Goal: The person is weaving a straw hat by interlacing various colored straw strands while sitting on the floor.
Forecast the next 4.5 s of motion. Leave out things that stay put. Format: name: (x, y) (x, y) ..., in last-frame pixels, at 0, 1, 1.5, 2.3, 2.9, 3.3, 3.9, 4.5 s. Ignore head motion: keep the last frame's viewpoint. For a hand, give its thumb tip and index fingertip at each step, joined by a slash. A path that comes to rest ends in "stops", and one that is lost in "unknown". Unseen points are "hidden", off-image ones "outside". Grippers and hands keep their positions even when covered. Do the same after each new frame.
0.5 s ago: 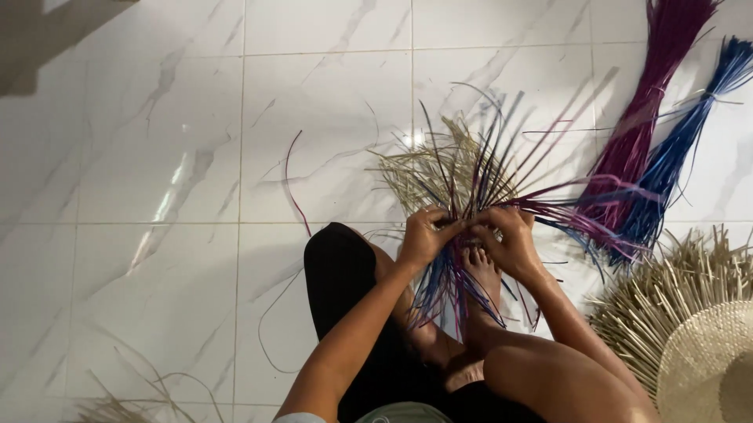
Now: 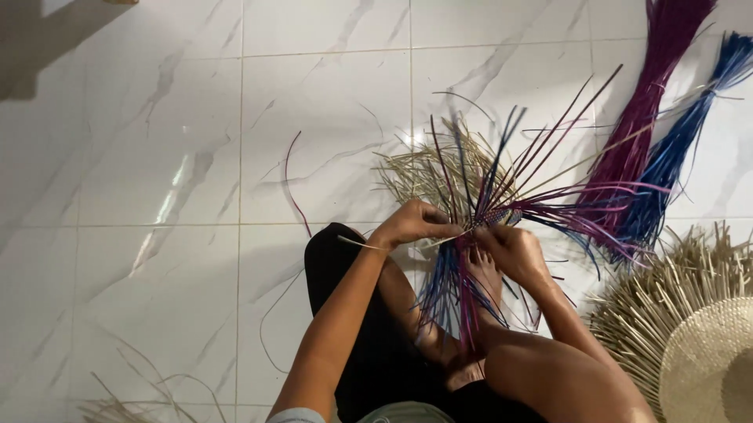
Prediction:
single beige straw strand: (453, 236) (443, 222) (442, 220) hidden hidden hidden hidden hidden
left hand: (458, 238)/(448, 231) (443, 223)/(444, 217) (446, 220)/(445, 219) (450, 219)/(448, 216) (457, 220)/(456, 218) (458, 219)/(456, 218) (462, 223)/(457, 225) (462, 222)/(458, 225)
right hand: (475, 234)/(481, 247) (465, 235)/(459, 222) (453, 223)/(459, 221) (453, 214)/(463, 209) (461, 214)/(467, 216) (468, 228)/(464, 229) stops

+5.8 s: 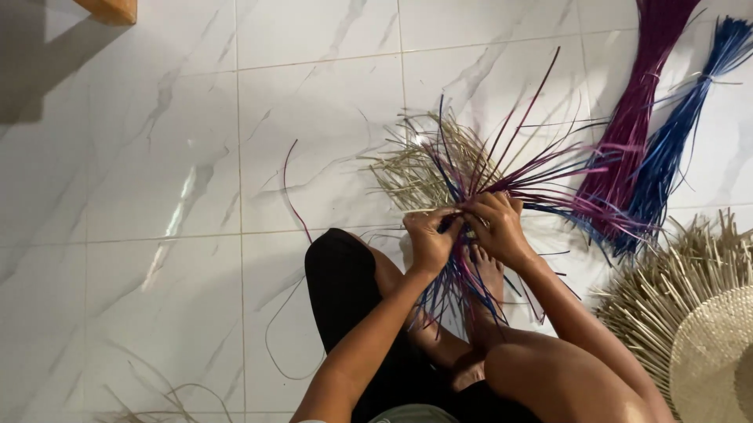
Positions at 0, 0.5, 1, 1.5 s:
single beige straw strand: hidden (470, 218) (455, 220) (445, 214)
left hand: (463, 221)/(456, 217) (462, 214)/(451, 224) (449, 225)/(446, 218) (445, 218)/(443, 214)
right hand: (467, 215)/(466, 212) (456, 239)/(454, 235) (469, 226)/(466, 231) (477, 218)/(469, 219)

